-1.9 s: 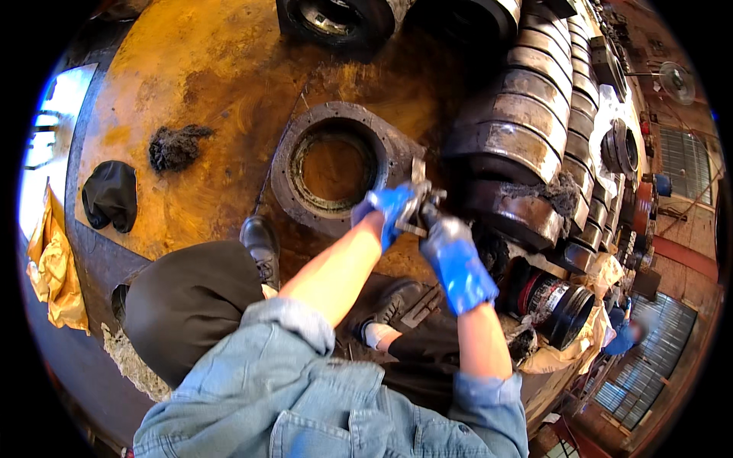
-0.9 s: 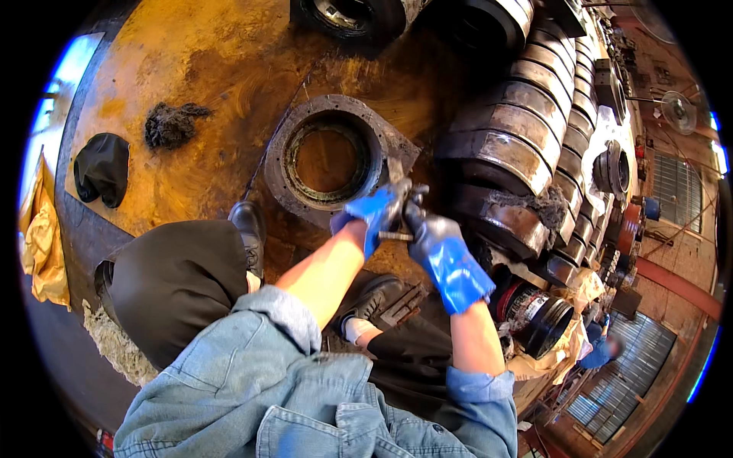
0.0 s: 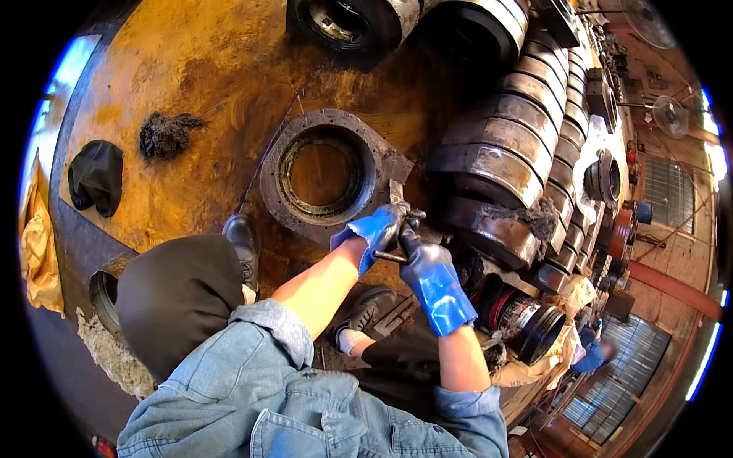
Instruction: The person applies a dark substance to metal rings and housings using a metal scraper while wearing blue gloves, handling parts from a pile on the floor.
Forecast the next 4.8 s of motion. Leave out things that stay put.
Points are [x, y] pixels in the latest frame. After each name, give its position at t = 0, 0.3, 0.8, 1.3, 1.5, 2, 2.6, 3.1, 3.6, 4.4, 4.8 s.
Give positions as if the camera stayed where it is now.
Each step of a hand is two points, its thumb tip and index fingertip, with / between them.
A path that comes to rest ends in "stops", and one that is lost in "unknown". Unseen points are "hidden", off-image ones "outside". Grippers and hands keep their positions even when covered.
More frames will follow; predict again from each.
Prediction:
flat metal scraper with T-handle: [400, 220] [407, 216] [404, 213] [412, 199] [416, 191] [416, 183] [406, 174] [367, 147] [396, 262] [371, 277] [340, 262]
left hand: [404, 192]/[419, 203] [413, 194]/[427, 207] [406, 187]/[423, 196] [416, 185]/[432, 195] [416, 169]/[434, 177] [414, 160]/[430, 165] [398, 148]/[416, 153] [364, 123]/[385, 126] [393, 287]/[390, 278] [354, 284]/[354, 276] [339, 268]/[346, 263]
right hand: [415, 242]/[408, 234] [418, 253]/[412, 235] [425, 241]/[413, 227] [430, 233]/[418, 217] [442, 232]/[437, 220] [441, 207]/[438, 203] [439, 191]/[435, 191] [408, 176]/[398, 168] [432, 277]/[426, 269] [406, 296]/[405, 288] [378, 285]/[375, 277]

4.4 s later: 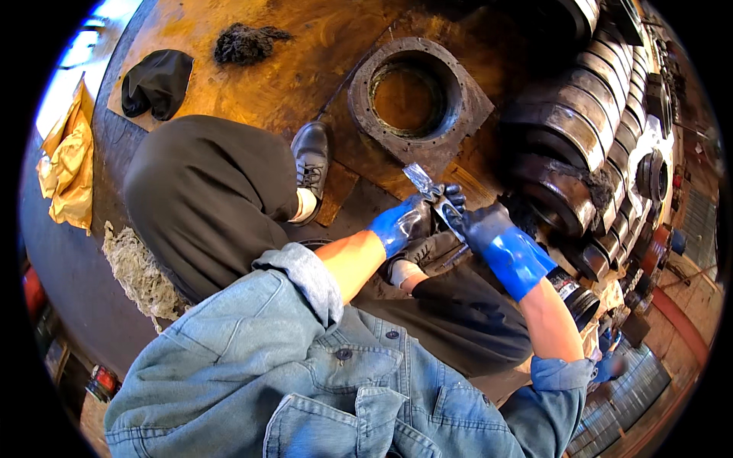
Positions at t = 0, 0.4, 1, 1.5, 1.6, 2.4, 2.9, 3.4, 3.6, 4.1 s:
flat metal scraper with T-handle: [440, 204] [415, 180] [400, 164] [381, 148] [379, 147] [371, 102] [356, 93] [372, 60] [353, 70] [377, 40]
left hand: [421, 209]/[422, 202] [413, 185]/[421, 181] [398, 143]/[414, 146] [389, 125]/[404, 132] [385, 124]/[399, 129] outside outside outside outside outside
right hand: [473, 228]/[471, 221] [448, 210]/[445, 203] [430, 194]/[424, 186] [410, 178]/[403, 170] [405, 177]/[398, 168] [370, 117]/[375, 117] [366, 112]/[364, 105] [358, 102]/[364, 96] [361, 111]/[362, 106] [348, 83]/[352, 77]

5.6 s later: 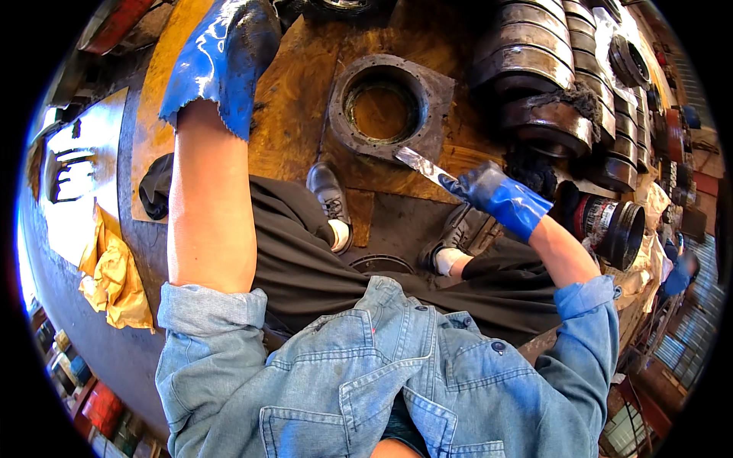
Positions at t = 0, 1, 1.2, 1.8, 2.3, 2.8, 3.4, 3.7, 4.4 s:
flat metal scraper with T-handle: [438, 174] [412, 100] [555, 94] [588, 316] [543, 324] [604, 313] [459, 165] [464, 168] [454, 166]
left hand: outside outside outside [316, 4]/[323, 4] [318, 23]/[323, 18] [375, 31]/[383, 27] [465, 167]/[474, 172] [455, 157]/[472, 161] [453, 164]/[471, 178]
right hand: [468, 190]/[455, 181] [453, 131]/[431, 113] [575, 133]/[565, 105] [580, 322]/[578, 315] [537, 341]/[537, 333] [608, 317]/[606, 307] [486, 175]/[480, 177] [487, 176]/[482, 179] [479, 173]/[479, 180]

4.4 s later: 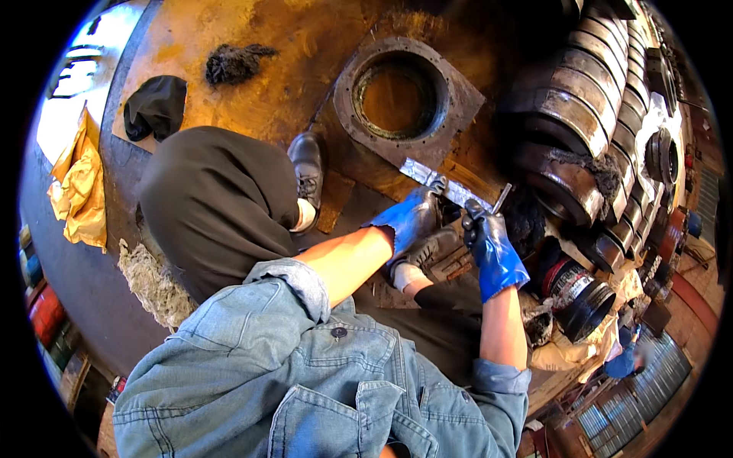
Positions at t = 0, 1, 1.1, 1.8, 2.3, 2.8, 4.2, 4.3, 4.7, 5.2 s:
flat metal scraper with T-handle: [449, 189] [386, 156] [417, 137] [481, 139] [478, 130] [479, 135] stops
left hand: [448, 188]/[461, 209] [405, 140]/[423, 156] [401, 111]/[422, 120] [462, 165]/[464, 136] [484, 121]/[489, 138] [495, 129]/[498, 151] [484, 125]/[487, 142] [485, 125]/[488, 142] [487, 126]/[490, 144] [482, 123]/[486, 139]
right hand: [472, 205]/[469, 212] [432, 182]/[416, 185] [479, 176]/[475, 178] [491, 170]/[491, 154] [481, 164]/[471, 152] [466, 154]/[455, 146] [459, 173]/[454, 159] [458, 173]/[454, 160] [458, 179]/[457, 162] [457, 181]/[458, 163]

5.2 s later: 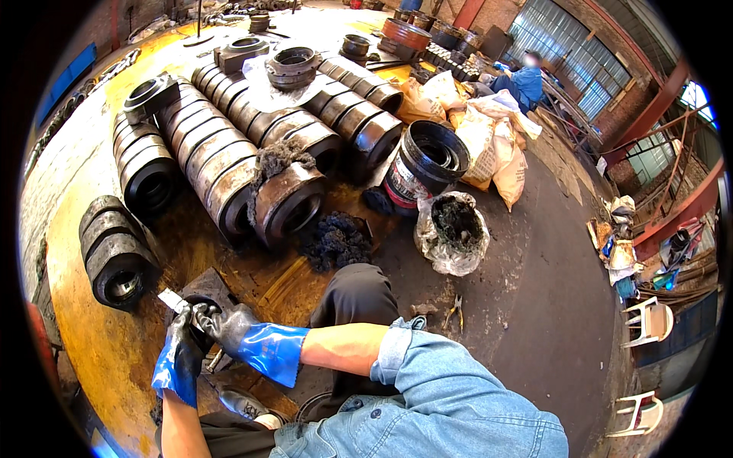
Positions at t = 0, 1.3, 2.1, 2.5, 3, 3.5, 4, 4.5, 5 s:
flat metal scraper with T-handle: [195, 315] [196, 315] [239, 333] [238, 339] [246, 340] stops
left hand: [187, 308]/[197, 306] [188, 311]/[200, 307] [161, 308]/[176, 300] [158, 308]/[171, 298] [161, 307]/[174, 298] stops
right hand: [217, 333]/[215, 324] [220, 329]/[214, 319] [255, 343]/[252, 338] [251, 349]/[243, 338] [258, 351]/[253, 342] [257, 352]/[254, 342] [257, 352]/[254, 342] [256, 352]/[251, 339] [254, 350]/[248, 340]

